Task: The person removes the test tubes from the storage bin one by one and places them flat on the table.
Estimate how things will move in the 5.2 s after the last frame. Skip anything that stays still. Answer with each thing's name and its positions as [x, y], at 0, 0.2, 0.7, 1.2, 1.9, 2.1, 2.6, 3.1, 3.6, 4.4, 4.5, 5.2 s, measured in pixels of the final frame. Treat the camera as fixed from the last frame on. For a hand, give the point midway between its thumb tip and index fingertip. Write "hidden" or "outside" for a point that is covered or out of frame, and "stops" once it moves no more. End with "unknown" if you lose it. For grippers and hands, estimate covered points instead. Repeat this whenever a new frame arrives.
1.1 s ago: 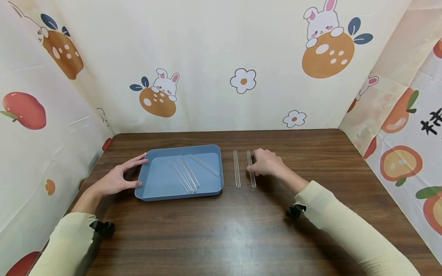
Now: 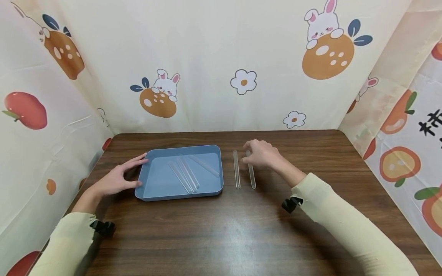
right hand: [243, 154] [240, 154] [230, 154] [220, 154] [207, 153] [204, 154] [198, 154] [198, 156] [199, 160] stops

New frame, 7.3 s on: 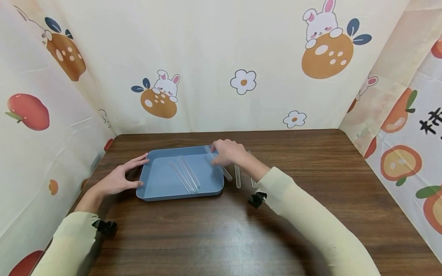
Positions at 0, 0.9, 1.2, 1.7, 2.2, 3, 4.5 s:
clear glass test tube: [218, 163] [230, 164] [234, 163] [246, 161] [254, 160] [267, 161] [266, 168]
right hand: [212, 157] [223, 159] [230, 157] [242, 155] [252, 153] [266, 155] [264, 164]

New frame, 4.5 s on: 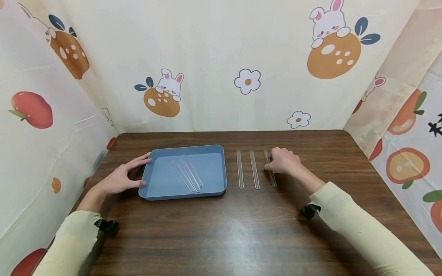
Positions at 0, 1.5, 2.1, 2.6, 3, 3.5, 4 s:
right hand: [268, 164] [267, 157] [254, 151] [246, 152] [239, 152] [230, 152] [220, 152]

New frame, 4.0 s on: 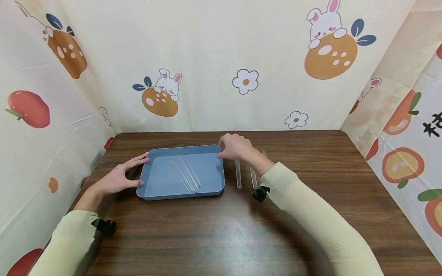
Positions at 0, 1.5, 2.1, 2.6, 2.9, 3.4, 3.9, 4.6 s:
right hand: [218, 152] [190, 159] [187, 163] [188, 164] [187, 166] [188, 166] [189, 167] [188, 162]

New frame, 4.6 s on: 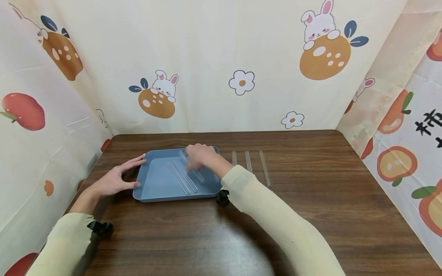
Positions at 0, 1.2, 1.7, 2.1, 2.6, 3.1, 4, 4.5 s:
clear glass test tube: [193, 166] [194, 167] [194, 167] [199, 166] [207, 165] [212, 167] [223, 168] [233, 166]
right hand: [185, 163] [187, 163] [188, 163] [192, 161] [200, 160] [205, 162] [218, 163] [228, 162]

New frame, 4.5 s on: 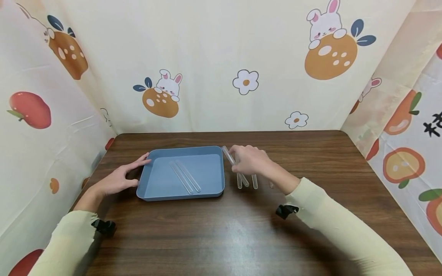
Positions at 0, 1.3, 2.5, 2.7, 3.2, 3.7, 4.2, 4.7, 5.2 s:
clear glass test tube: [236, 166] [262, 163] [283, 166] stops
right hand: [231, 161] [260, 157] [282, 159] [283, 159] [283, 162] stops

